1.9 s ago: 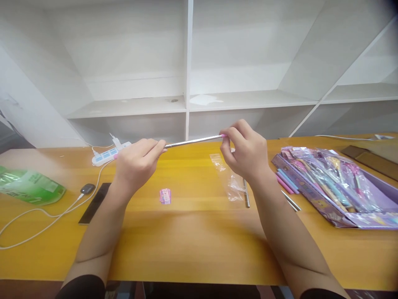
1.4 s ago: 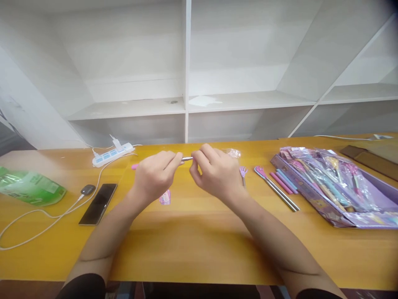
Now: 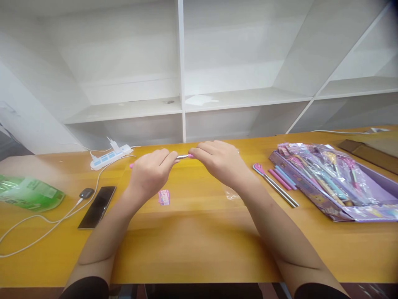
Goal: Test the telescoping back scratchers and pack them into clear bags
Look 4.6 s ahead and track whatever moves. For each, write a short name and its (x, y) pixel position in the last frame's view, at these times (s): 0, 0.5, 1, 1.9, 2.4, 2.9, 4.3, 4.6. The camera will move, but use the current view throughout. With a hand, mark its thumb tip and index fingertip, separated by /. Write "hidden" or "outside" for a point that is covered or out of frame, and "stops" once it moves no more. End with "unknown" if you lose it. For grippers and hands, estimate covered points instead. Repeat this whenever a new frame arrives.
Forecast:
pink telescoping back scratcher: (178, 158) (178, 147) (181, 132) (203, 126) (215, 125) (214, 128) (182, 145) (180, 146)
left hand: (176, 158)/(173, 161) (159, 150)/(157, 154) (137, 139)/(136, 141) (114, 134)/(114, 134) (123, 137)/(122, 137) (117, 139)/(119, 139) (160, 150)/(162, 151) (159, 149)/(161, 151)
right hand: (197, 153)/(193, 157) (229, 133)/(212, 139) (253, 120)/(238, 126) (304, 109)/(294, 117) (322, 117)/(315, 104) (311, 122)/(321, 120) (219, 134)/(222, 141) (217, 136)/(218, 142)

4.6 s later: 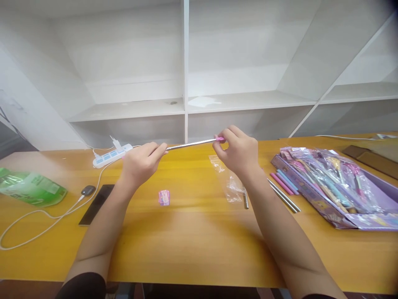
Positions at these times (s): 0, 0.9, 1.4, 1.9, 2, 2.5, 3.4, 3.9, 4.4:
pink telescoping back scratcher: (182, 146) (181, 160) (182, 162) (179, 165) (181, 165) (178, 155) (190, 130) (199, 130) (209, 125)
left hand: (161, 149)/(163, 151) (171, 163)/(180, 158) (180, 164)/(180, 162) (179, 163)/(178, 166) (179, 164)/(180, 167) (170, 152)/(170, 156) (134, 135)/(135, 136) (118, 133)/(114, 133) (118, 134)/(117, 133)
right hand: (219, 137)/(220, 143) (207, 148)/(209, 156) (196, 158)/(199, 166) (193, 167)/(204, 175) (192, 169)/(204, 176) (211, 158)/(204, 162) (265, 131)/(259, 135) (299, 133)/(293, 129) (317, 125)/(309, 114)

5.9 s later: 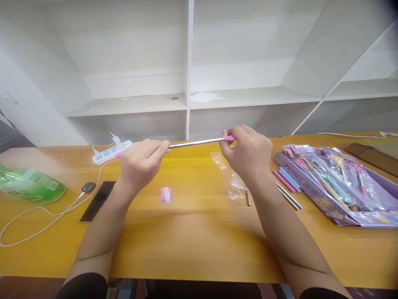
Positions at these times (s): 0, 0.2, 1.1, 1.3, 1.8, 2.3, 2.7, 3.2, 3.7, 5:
pink telescoping back scratcher: (182, 145) (180, 149) (207, 152) (202, 147) (231, 146) (210, 161) (215, 142) (226, 136) (207, 159) (194, 139)
clear plastic bag: (222, 168) (222, 168) (222, 168) (222, 168) (222, 168) (221, 184) (215, 178) (214, 142) (163, 126) (163, 120)
left hand: (162, 146)/(169, 148) (171, 153)/(180, 154) (189, 163)/(186, 167) (188, 163)/(183, 168) (173, 160)/(171, 161) (174, 163)/(171, 168) (198, 187)/(191, 185) (190, 141)/(184, 142) (169, 128)/(161, 129) (166, 126)/(165, 122)
right hand: (226, 133)/(227, 139) (221, 137)/(223, 145) (231, 129)/(229, 115) (212, 143)/(206, 142) (222, 149)/(227, 152) (205, 167)/(209, 163) (206, 148)/(207, 151) (227, 132)/(215, 145) (203, 154)/(203, 163) (209, 148)/(207, 156)

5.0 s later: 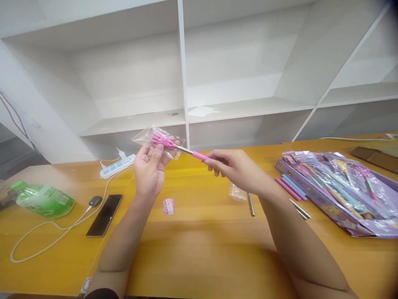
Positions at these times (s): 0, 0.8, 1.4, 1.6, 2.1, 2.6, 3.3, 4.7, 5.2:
pink telescoping back scratcher: (190, 152) (183, 150) (171, 146) (175, 141) (176, 138) (166, 140) (178, 140) (176, 146) (172, 148)
clear plastic bag: (159, 141) (169, 140) (160, 143) (165, 143) (166, 137) (155, 139) (168, 137) (169, 136) (165, 138)
left hand: (164, 143)/(163, 139) (194, 159)/(189, 145) (183, 150)/(185, 146) (195, 159)/(199, 155) (197, 161)/(202, 165) (190, 160)/(192, 154) (193, 158)/(199, 162) (208, 184)/(200, 171) (203, 179)/(201, 173)
right hand: (204, 160)/(204, 167) (195, 162)/(209, 167) (203, 168)/(193, 167) (208, 163)/(197, 168) (198, 167)/(202, 170) (198, 174)/(194, 176) (195, 168)/(196, 172) (188, 172)/(209, 175) (188, 171)/(198, 180)

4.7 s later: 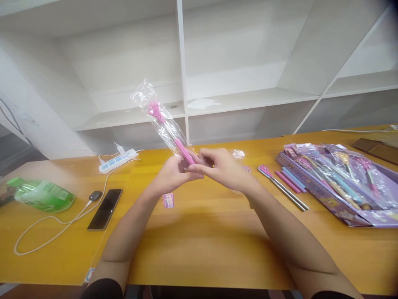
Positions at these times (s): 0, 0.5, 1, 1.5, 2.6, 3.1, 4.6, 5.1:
pink telescoping back scratcher: (175, 140) (171, 142) (168, 143) (170, 142) (200, 168) (191, 175) (190, 183) (191, 183)
clear plastic bag: (166, 126) (160, 129) (156, 131) (158, 130) (198, 157) (189, 168) (187, 177) (188, 177)
left hand: (208, 178)/(200, 165) (202, 172)/(201, 166) (203, 174)/(199, 169) (202, 171)/(202, 169) (203, 197)/(206, 197) (180, 147)/(181, 136) (170, 161)/(177, 154) (174, 158)/(175, 155)
right hand: (187, 166)/(209, 168) (187, 165)/(197, 174) (190, 159)/(198, 175) (193, 157)/(196, 176) (192, 149)/(194, 153) (183, 167)/(187, 169) (181, 178)/(186, 180) (182, 179)/(188, 181)

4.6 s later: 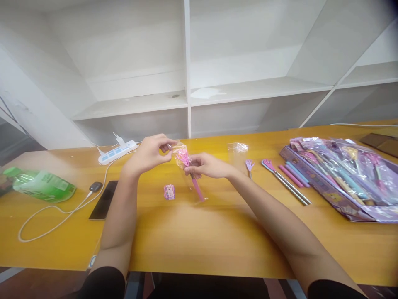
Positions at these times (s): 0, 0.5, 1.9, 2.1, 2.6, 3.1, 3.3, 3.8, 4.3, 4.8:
pink telescoping back scratcher: (192, 176) (193, 176) (190, 199) (188, 199) (189, 202) (190, 203) (189, 204) (189, 203) (190, 197) (191, 196)
clear plastic bag: (189, 169) (190, 169) (187, 190) (187, 191) (187, 190) (189, 194) (188, 196) (189, 192) (190, 186) (190, 186)
small pink label card: (169, 192) (169, 192) (169, 192) (169, 192) (171, 188) (189, 158) (200, 139) (202, 143) (192, 152) (188, 157)
left hand: (172, 153)/(179, 145) (176, 150)/(177, 147) (178, 147)/(179, 149) (183, 149)/(185, 152) (177, 152)/(189, 161) (181, 153)/(193, 165) (182, 156)/(189, 168) (191, 154)/(191, 146) (187, 144)/(192, 146) (188, 145)/(193, 146)
right hand: (183, 171)/(188, 172) (184, 171)/(190, 174) (197, 198)/(189, 198) (174, 177)/(177, 187) (170, 191)/(171, 187) (182, 156)/(185, 155) (199, 136)/(202, 139) (209, 145)/(218, 131) (200, 152)/(195, 145) (200, 155)/(182, 156)

